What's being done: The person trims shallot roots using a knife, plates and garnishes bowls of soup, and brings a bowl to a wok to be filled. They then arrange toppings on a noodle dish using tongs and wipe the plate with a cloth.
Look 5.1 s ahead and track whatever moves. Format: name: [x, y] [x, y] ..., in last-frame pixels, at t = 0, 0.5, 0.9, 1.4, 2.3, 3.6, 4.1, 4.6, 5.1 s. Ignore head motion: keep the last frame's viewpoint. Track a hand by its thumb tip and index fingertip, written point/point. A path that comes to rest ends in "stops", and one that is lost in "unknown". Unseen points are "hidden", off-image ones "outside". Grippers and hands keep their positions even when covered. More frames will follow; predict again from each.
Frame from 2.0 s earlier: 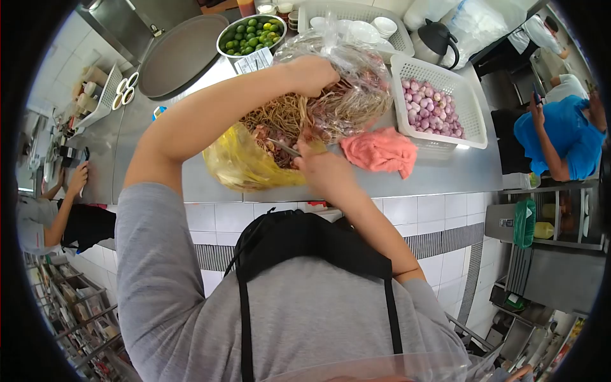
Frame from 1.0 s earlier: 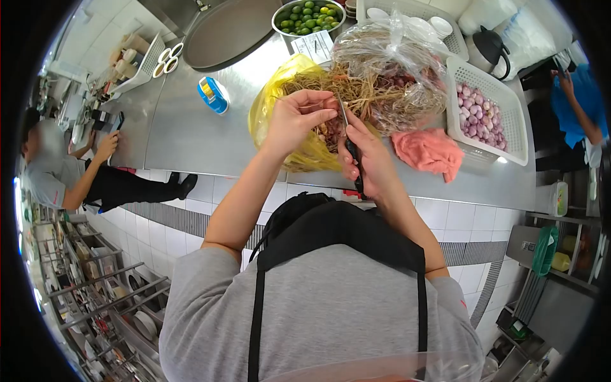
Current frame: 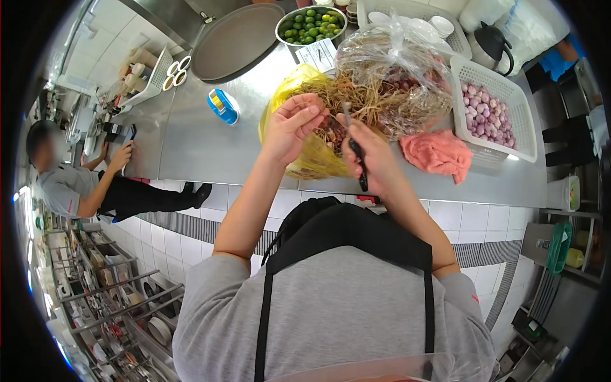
black-handled knife: [353, 144] [331, 117] hidden hidden hidden hidden hidden hidden hidden
left hand: [312, 105]/[314, 94] [298, 107]/[298, 96] [439, 156]/[437, 125] [534, 315]/[539, 313] unknown
right hand: [354, 122]/[343, 116] [355, 133]/[356, 121] [449, 201]/[459, 197] [493, 353]/[490, 351] outside outside unknown

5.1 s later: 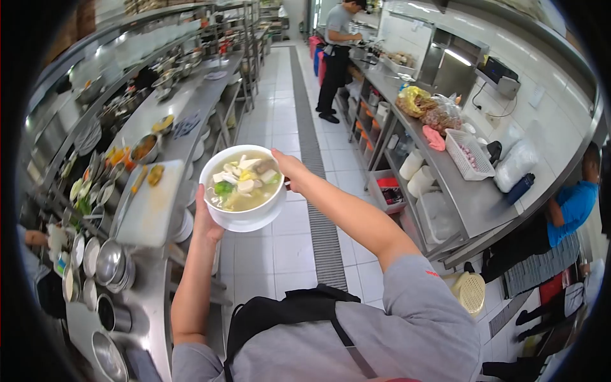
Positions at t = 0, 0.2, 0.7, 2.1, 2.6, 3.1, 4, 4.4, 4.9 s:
white soup bowl with underplate: [243, 184] [295, 147] [344, 106] [377, 70] stops
left hand: [200, 182]/[225, 176] [258, 138]/[279, 136] [322, 87]/[334, 94] [369, 60]/[370, 67] [375, 61]/[374, 67] [367, 64]/[364, 65] [359, 57]/[356, 58] stops
right hand: [272, 145]/[264, 159] [323, 119]/[314, 130] [365, 97]/[358, 102] [388, 67]/[387, 71] [393, 68]/[391, 72] [400, 67]/[396, 69] [388, 45]/[389, 46] [389, 55]/[390, 56] [391, 55]/[392, 55]

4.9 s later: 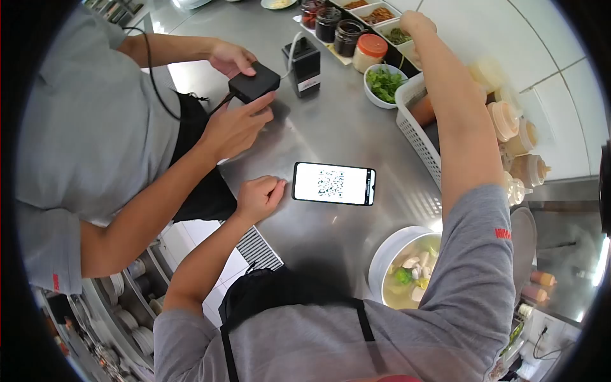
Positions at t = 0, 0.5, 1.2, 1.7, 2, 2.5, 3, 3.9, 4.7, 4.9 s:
metal spoon: hidden [395, 34] [429, 2] [489, 235] [440, 291] hidden hidden hidden hidden hidden
left hand: [283, 180]/[273, 190] [283, 180]/[274, 189] [295, 163]/[311, 172] [293, 237]/[295, 226] [269, 179]/[296, 180] [284, 200]/[273, 207] [281, 196]/[268, 205] [278, 196]/[267, 205] [281, 200]/[269, 207] [283, 201]/[272, 206]
right hand: [407, 27]/[407, 25] [397, 29]/[396, 31] [437, 6]/[433, 7] [497, 256]/[492, 240] [443, 319]/[448, 305] [516, 126]/[507, 113] [387, 13]/[388, 13] [374, 12]/[376, 12] [453, 7]/[446, 8] [530, 129]/[521, 113]

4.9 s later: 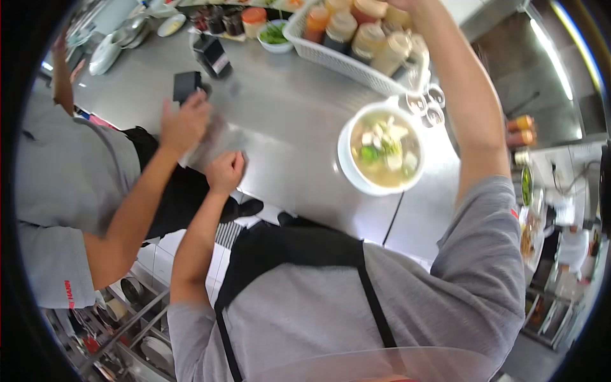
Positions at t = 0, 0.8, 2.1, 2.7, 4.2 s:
white soup bowl with underplate: [384, 149] [384, 149] [389, 155] [396, 164] [490, 131]
left hand: [240, 150]/[235, 161] [240, 151]/[235, 161] [315, 120]/[314, 117] [349, 131]/[363, 124] [475, 104]/[467, 101]
right hand: outside [410, 54]/[400, 43] [431, 145]/[417, 141] [432, 146]/[415, 142] [504, 128]/[496, 125]

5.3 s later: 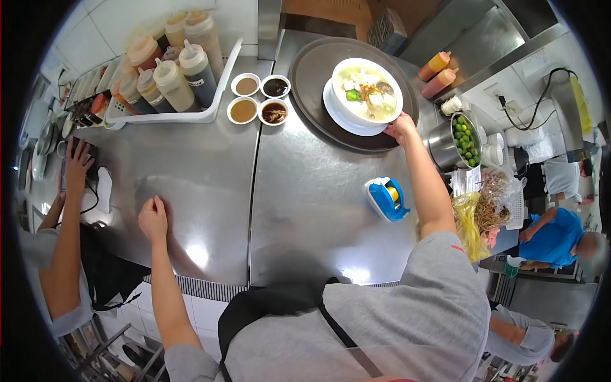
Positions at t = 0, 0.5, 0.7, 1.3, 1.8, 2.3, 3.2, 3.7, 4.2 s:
white soup bowl with underplate: [366, 95] [363, 98] [363, 98] [361, 98] [361, 98] [361, 98] [359, 96] [246, 164] [184, 203]
left hand: [156, 194]/[155, 207] [156, 193]/[156, 204] [156, 194]/[157, 203] [157, 199]/[158, 205] [155, 196]/[155, 202] [319, 98]/[314, 108] [318, 78]/[323, 106] [176, 191]/[212, 186] [148, 240]/[168, 231]
right hand: [387, 112]/[385, 106] [378, 127]/[376, 125] [382, 125]/[380, 126] [357, 47]/[355, 57] [353, 36]/[353, 35] [400, 84]/[387, 90] [400, 74]/[387, 77] [281, 117]/[274, 117] [188, 151]/[189, 148]

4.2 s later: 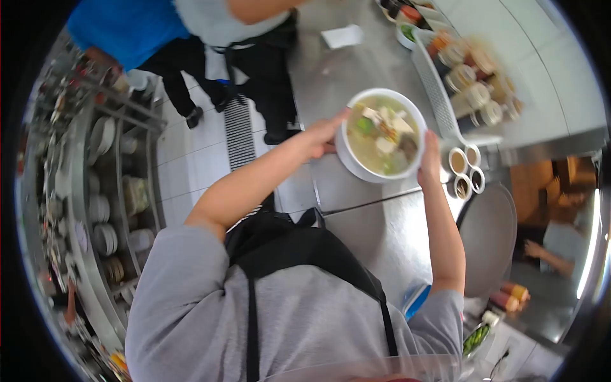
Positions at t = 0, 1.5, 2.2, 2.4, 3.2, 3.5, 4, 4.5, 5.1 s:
small metal tongs: hidden hidden outside outside [401, 114] [412, 124] [401, 155] [393, 157] outside
left hand: [350, 106]/[355, 123] [330, 16]/[325, 19] stops
right hand: [431, 131]/[425, 126] outside outside outside [405, 118]/[415, 126] [417, 129]/[426, 138] [403, 161]/[415, 169] [398, 164]/[409, 170] outside

